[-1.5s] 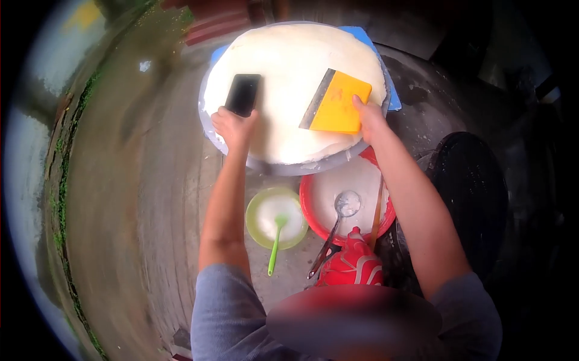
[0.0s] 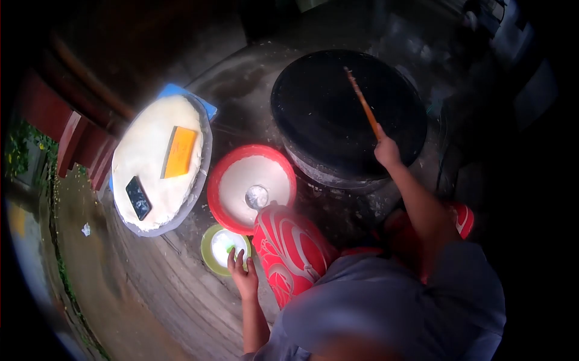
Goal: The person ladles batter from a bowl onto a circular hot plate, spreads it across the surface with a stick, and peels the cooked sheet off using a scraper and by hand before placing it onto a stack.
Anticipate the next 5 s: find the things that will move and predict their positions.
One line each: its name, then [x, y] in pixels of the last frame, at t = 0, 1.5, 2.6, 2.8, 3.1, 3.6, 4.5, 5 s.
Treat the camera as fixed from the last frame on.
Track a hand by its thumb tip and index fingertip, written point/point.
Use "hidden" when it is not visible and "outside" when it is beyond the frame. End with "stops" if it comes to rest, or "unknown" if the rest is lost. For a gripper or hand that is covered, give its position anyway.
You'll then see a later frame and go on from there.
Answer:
long wooden spreading stick: [365, 106] [249, 202] [226, 237] [224, 224] [254, 190] [329, 162] stops
green plastic spoon: [233, 251] [233, 259] [228, 260] [233, 255] [239, 261] stops
left hand: [249, 260]/[243, 252] [251, 268]/[237, 268] [241, 270]/[247, 272] [245, 267]/[250, 269] [255, 239]/[260, 239] [256, 224]/[257, 225] [255, 218]/[254, 221] [262, 222]/[267, 224]
right hand: [381, 144]/[382, 126] [283, 193]/[270, 188] [240, 220]/[239, 223] [248, 201]/[241, 205] [295, 179]/[283, 176] [384, 183]/[373, 173] stops

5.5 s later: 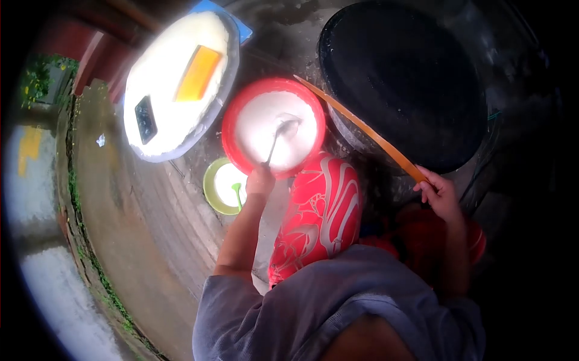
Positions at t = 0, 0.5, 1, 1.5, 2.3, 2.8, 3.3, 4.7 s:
long wooden spreading stick: [365, 127] [368, 126] [381, 119] [388, 129] [377, 128] [381, 122] [387, 130] [379, 127]
metal ladle: [272, 149] [280, 165] [240, 161] [232, 148] [266, 158] [255, 166] [211, 157] [281, 162]
left hand: [265, 168]/[263, 171] [276, 175]/[281, 178] [228, 189]/[243, 190] [230, 176]/[243, 175] [265, 176]/[264, 177] [244, 189]/[255, 189] [197, 191]/[217, 187] [275, 172]/[283, 175]
right hand: [421, 185]/[417, 166] [422, 182]/[418, 164] [429, 182]/[426, 164] [434, 188]/[429, 175] [426, 184]/[421, 170] [428, 184]/[423, 170] [434, 192]/[429, 180] [418, 189]/[413, 177]

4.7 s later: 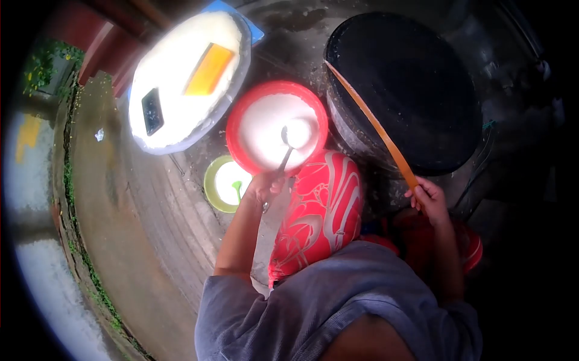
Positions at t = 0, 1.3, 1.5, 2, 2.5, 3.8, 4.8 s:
long wooden spreading stick: [380, 129] [411, 104] [405, 95] [395, 91] [385, 87] [384, 56] [402, 57]
metal ladle: [284, 161] [336, 60] [346, 68] [344, 66] [356, 2] [284, 139] [284, 139]
left hand: [279, 169]/[286, 173] [332, 72]/[341, 75] [346, 77]/[350, 78] [346, 82]/[346, 78] [349, 7]/[365, 9] [278, 154]/[291, 147] [278, 154]/[289, 147]
right hand: [416, 187]/[411, 176] [429, 166]/[434, 148] [428, 151]/[432, 129] [417, 131]/[415, 113] [425, 132]/[418, 113] [403, 86]/[402, 70] [418, 87]/[422, 72]

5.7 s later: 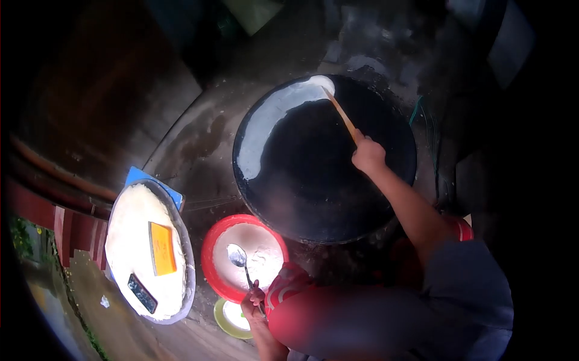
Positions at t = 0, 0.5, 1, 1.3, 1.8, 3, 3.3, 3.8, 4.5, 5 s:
long wooden spreading stick: [346, 122] [363, 120] [367, 106] [362, 107] [358, 120] [328, 154] [312, 169] [333, 176] [253, 214] [267, 222]
metal ladle: [248, 277] [238, 283] [235, 280] [238, 278] [234, 279] [232, 284] [233, 286] [231, 292] [230, 300] [227, 304]
left hand: [250, 290]/[256, 281] [239, 295]/[245, 285] [235, 289]/[240, 281] [239, 286]/[245, 276] [237, 289]/[245, 281] [234, 294]/[242, 286] [234, 295]/[244, 287] [234, 302]/[242, 295] [232, 310]/[240, 303] [229, 313]/[237, 307]
right hand: [354, 152]/[358, 130] [377, 150]/[378, 135] [391, 123]/[382, 114] [383, 120]/[373, 114] [374, 135]/[368, 130] [361, 161]/[353, 157] [347, 175]/[339, 171] [360, 195]/[353, 189] [275, 240]/[268, 218] [276, 247]/[275, 224]

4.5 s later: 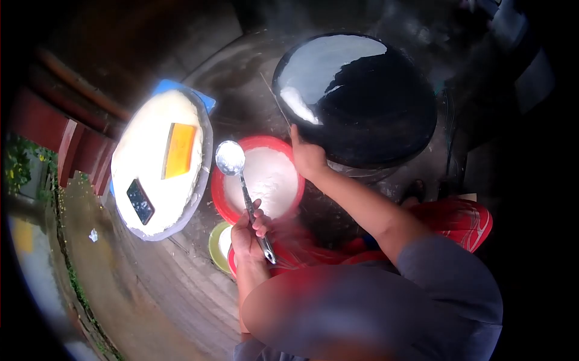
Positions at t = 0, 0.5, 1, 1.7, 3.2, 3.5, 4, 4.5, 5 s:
long wooden spreading stick: [288, 120] [299, 130] [333, 171] [360, 174] [431, 152] [433, 161] [448, 132] [439, 92] [429, 76]
metal ladle: [246, 196] [241, 202] [242, 206] [246, 207] [262, 190] [263, 186] [266, 178] [267, 168] [269, 157]
left hand: [244, 210]/[257, 201] [239, 215]/[251, 207] [239, 217]/[252, 210] [242, 215]/[255, 209] [258, 196]/[271, 190] [261, 192]/[272, 185] [263, 182]/[273, 179] [265, 174]/[273, 170] [264, 165]/[275, 161]
right hand: [303, 150]/[301, 126] [302, 159]/[306, 134] [326, 190]/[337, 160] [353, 198]/[364, 168] [435, 175]/[435, 156] [444, 175]/[440, 159] [457, 150]/[453, 136] [449, 106]/[443, 95] [438, 88]/[430, 75]

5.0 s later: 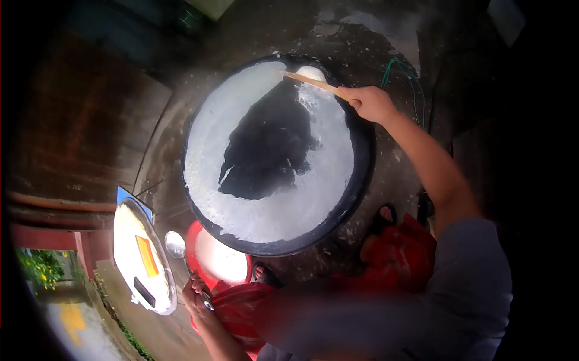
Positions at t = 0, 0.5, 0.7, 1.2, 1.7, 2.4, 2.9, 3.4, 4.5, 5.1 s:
long wooden spreading stick: [342, 93] [305, 71] [329, 95] [303, 118] [287, 140] [283, 159] [294, 189] [273, 218] [330, 163] [365, 154]
metal ladle: [189, 269] [190, 264] [191, 266] [191, 273] [190, 282] [189, 286] [191, 287] [194, 284] stops
left hand: [188, 277]/[193, 272] [190, 271]/[193, 268] [191, 273]/[196, 268] [192, 281]/[198, 276] [191, 288]/[197, 282] [191, 293]/[197, 287] [193, 293]/[198, 288] [195, 289]/[201, 285] stops
right hand: [362, 104]/[343, 91] [332, 84]/[316, 72] [352, 101]/[342, 90] [323, 128]/[313, 120] [307, 149]/[300, 140] [314, 165]/[303, 156] [303, 200]/[291, 188] [288, 238]/[278, 223] [348, 188]/[344, 174] [372, 168]/[364, 161]

